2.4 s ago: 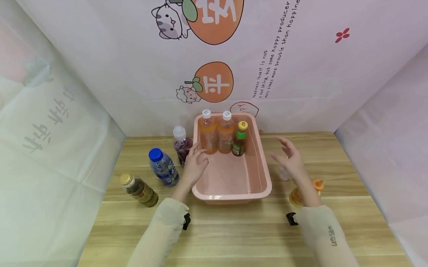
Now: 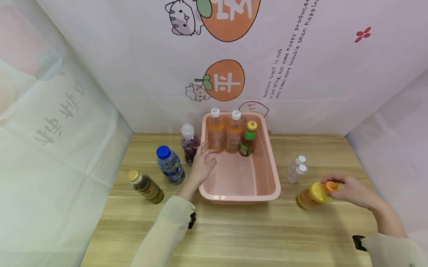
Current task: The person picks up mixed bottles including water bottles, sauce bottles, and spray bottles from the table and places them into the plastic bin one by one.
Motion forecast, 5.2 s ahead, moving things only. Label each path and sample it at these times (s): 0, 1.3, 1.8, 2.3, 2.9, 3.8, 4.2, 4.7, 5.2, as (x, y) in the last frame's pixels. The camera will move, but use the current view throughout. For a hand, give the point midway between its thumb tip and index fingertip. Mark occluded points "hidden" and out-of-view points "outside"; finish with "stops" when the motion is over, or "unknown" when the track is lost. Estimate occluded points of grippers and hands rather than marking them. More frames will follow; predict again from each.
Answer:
yellow bottle with orange cap: (316, 194) (281, 143) (249, 138) (234, 142) (224, 148) (218, 151) stops
right hand: (327, 188) (300, 124) (260, 120) (240, 128) (229, 135) (223, 140) (222, 140) (226, 135) (238, 118)

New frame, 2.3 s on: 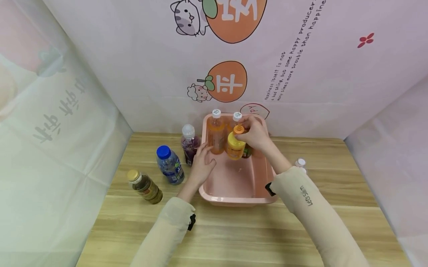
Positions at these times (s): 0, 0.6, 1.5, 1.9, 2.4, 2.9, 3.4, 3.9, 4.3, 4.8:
yellow bottle with orange cap: (236, 144) (225, 149) (219, 153) stops
right hand: (242, 130) (230, 136) (224, 141) (222, 141) (227, 136) (240, 119) (270, 118) (296, 134) (305, 151) (304, 159)

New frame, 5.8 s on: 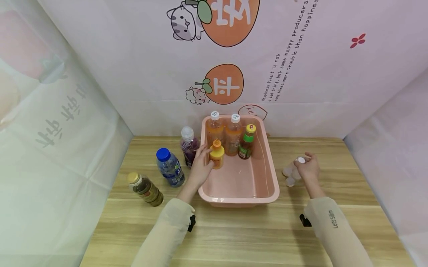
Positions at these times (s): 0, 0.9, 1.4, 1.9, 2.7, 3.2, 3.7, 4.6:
small clear bottle with white cap: (292, 168) (299, 140) (275, 137) (244, 142) (229, 157) (222, 161) (219, 165) (216, 169)
right hand: (306, 158) (316, 127) (285, 120) (248, 126) (230, 144) (222, 149) (220, 153) (218, 158)

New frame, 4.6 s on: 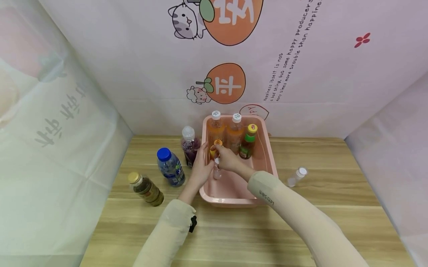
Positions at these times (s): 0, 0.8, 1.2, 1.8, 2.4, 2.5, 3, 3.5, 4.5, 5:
small clear bottle with white cap: (297, 177) (297, 177) (297, 177) (297, 177) (297, 177) (297, 177) (297, 177) (302, 179) (310, 159) (291, 147)
right hand: (220, 158) (218, 163) (218, 165) (224, 158) (265, 138) (274, 139) (300, 160) (307, 171) (316, 148) (294, 130)

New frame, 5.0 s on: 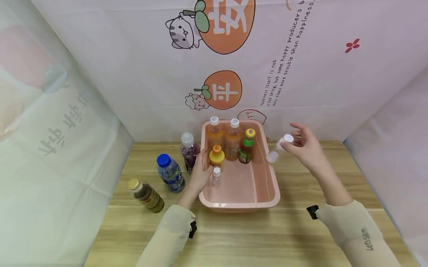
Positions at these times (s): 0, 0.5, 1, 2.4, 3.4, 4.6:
small clear bottle with white cap: (280, 148) (245, 152) (233, 162) (226, 176) stops
right hand: (290, 133) (248, 136) (236, 153) (228, 164) (227, 170) (254, 148)

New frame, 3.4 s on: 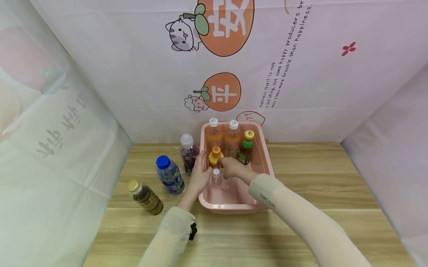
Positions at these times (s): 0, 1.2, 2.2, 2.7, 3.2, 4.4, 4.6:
left hand: (212, 158) (213, 158) (213, 158) (212, 157) (207, 152) (168, 152) (167, 154)
right hand: (227, 172) (253, 149) (263, 155) stops

